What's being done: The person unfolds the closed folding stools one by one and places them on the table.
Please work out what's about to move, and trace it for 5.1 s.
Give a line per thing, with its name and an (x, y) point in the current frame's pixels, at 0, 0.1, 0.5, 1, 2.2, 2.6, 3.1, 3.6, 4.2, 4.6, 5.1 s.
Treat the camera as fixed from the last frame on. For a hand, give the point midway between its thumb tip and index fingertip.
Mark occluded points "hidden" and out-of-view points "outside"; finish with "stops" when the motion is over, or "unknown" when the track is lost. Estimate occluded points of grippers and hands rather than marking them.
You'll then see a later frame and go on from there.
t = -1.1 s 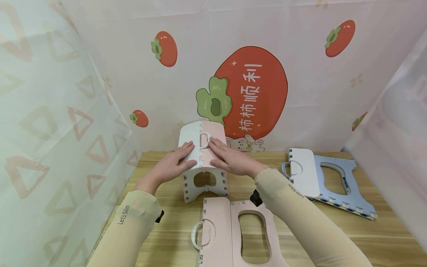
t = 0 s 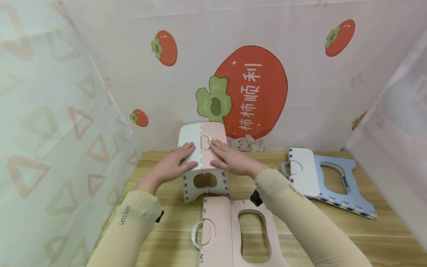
pink and white folding stool: (204, 159) (203, 160) (203, 159) (204, 159) (199, 160) (195, 161) (192, 162) (189, 161) (181, 159) (180, 160) (175, 158)

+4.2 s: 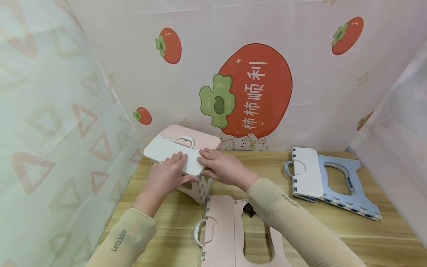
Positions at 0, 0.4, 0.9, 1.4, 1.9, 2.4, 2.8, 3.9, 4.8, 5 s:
pink and white folding stool: (184, 158) (183, 158) (178, 156) (172, 154) (165, 152) (161, 151) stops
left hand: (187, 170) (185, 167) (186, 164) (183, 160) (174, 157) (170, 155) (169, 155) (197, 157) (221, 166) (225, 167)
right hand: (196, 168) (195, 166) (196, 167) (199, 170) (217, 171) (251, 172) (274, 174) (318, 189) (326, 195) (328, 196)

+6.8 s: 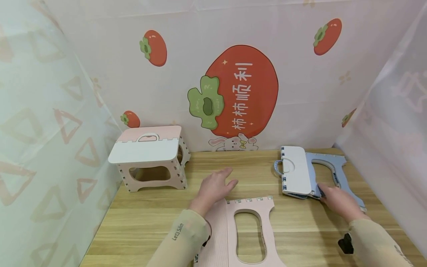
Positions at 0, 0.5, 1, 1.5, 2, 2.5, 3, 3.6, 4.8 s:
blue and white folding stool: (315, 177) (314, 176) (312, 177) (308, 176) (302, 176) (296, 175) (290, 173) (288, 173) (283, 173)
left hand: (232, 175) (237, 175) (243, 174) (246, 175) (249, 175) (245, 173) (242, 172) (240, 174) (246, 174)
right hand: (318, 194) (317, 194) (315, 194) (311, 196) (304, 193) (298, 192) (293, 193) (291, 194) (287, 193)

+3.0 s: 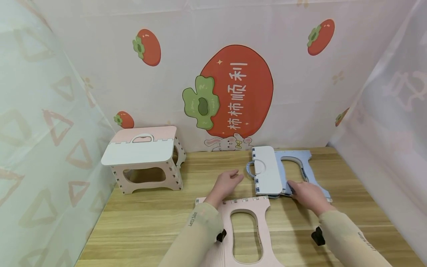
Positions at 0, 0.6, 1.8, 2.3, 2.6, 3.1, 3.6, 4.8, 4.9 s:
blue and white folding stool: (286, 173) (283, 173) (279, 172) (278, 172) (277, 172) stops
right hand: (288, 192) (286, 193) (282, 192) (281, 192) stops

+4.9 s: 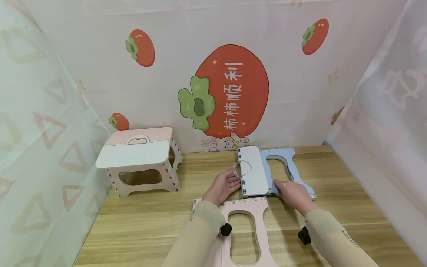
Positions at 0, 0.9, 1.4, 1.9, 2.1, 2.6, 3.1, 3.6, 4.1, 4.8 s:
blue and white folding stool: (272, 172) (270, 172) (269, 171) (267, 170) (267, 170) (264, 169) (263, 168) (261, 167) (260, 166) (257, 165)
left hand: (233, 171) (230, 169) (230, 168) (228, 168) (227, 168) (227, 167) (227, 165) (226, 164) (226, 162) (225, 159)
right hand: (275, 192) (273, 189) (272, 189) (270, 187) (269, 187) (268, 186) (268, 185) (268, 185) stops

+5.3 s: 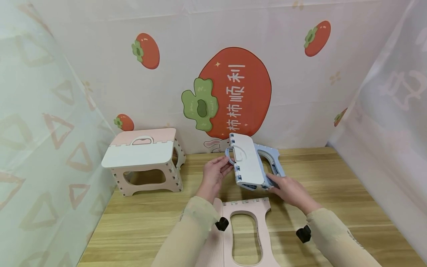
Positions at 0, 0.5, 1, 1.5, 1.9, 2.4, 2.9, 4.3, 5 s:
blue and white folding stool: (257, 165) (254, 164) (252, 162) (250, 161) (248, 160) (246, 160) (244, 159) (242, 157) (239, 155)
left hand: (226, 157) (224, 156) (223, 154) (223, 152) (221, 151) (220, 149) (219, 147) (219, 142) (217, 140)
right hand: (265, 182) (262, 182) (261, 182) (259, 182) (257, 180) (256, 179) (254, 178) (249, 178) (246, 176)

